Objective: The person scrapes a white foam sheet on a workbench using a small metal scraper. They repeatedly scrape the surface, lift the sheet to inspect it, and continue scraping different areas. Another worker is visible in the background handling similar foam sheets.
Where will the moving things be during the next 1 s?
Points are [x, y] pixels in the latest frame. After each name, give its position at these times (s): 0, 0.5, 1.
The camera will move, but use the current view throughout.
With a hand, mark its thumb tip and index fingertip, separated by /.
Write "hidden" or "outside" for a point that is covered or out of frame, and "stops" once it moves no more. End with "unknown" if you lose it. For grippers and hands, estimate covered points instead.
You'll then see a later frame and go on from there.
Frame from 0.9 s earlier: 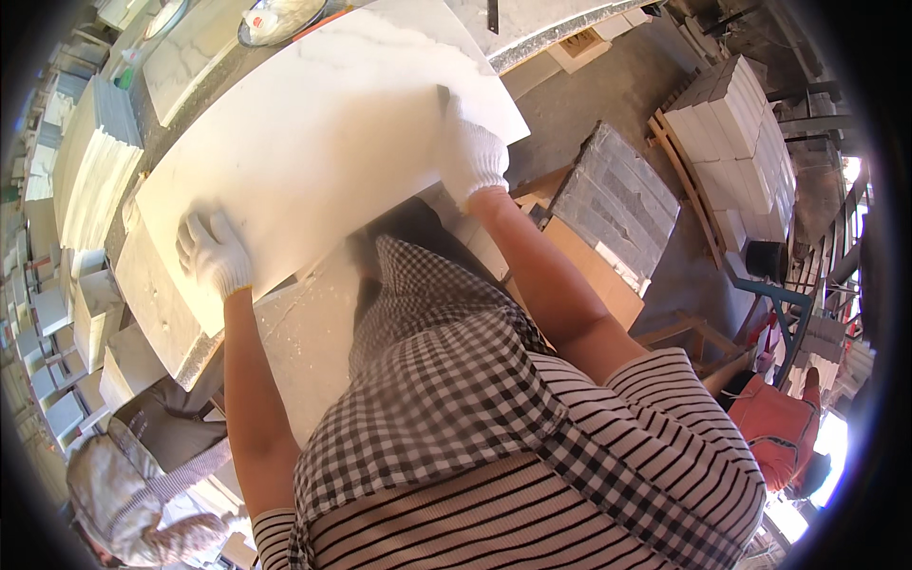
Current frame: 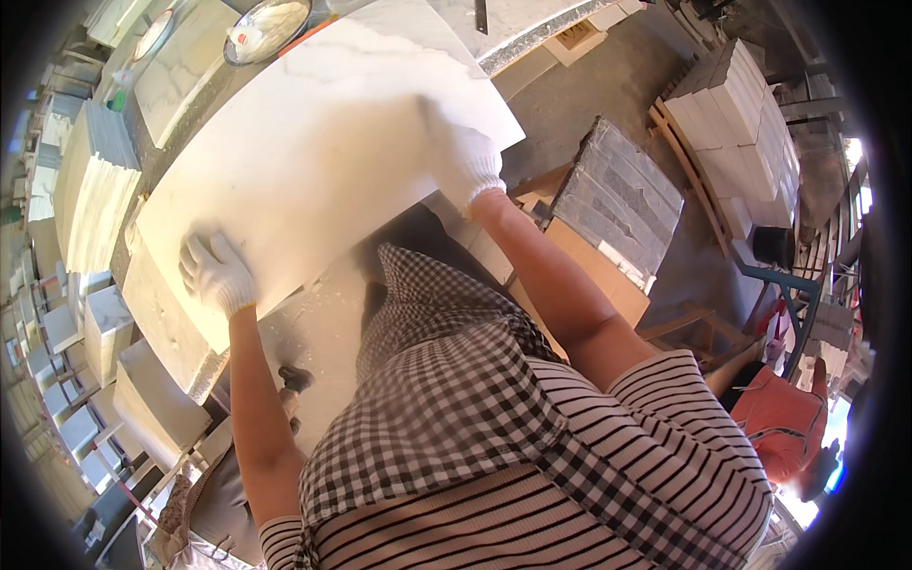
small metal scraper: [426, 113] [431, 102] [412, 125]
right hand: [429, 135]/[433, 109] [432, 124]/[438, 99] [422, 142]/[408, 119]

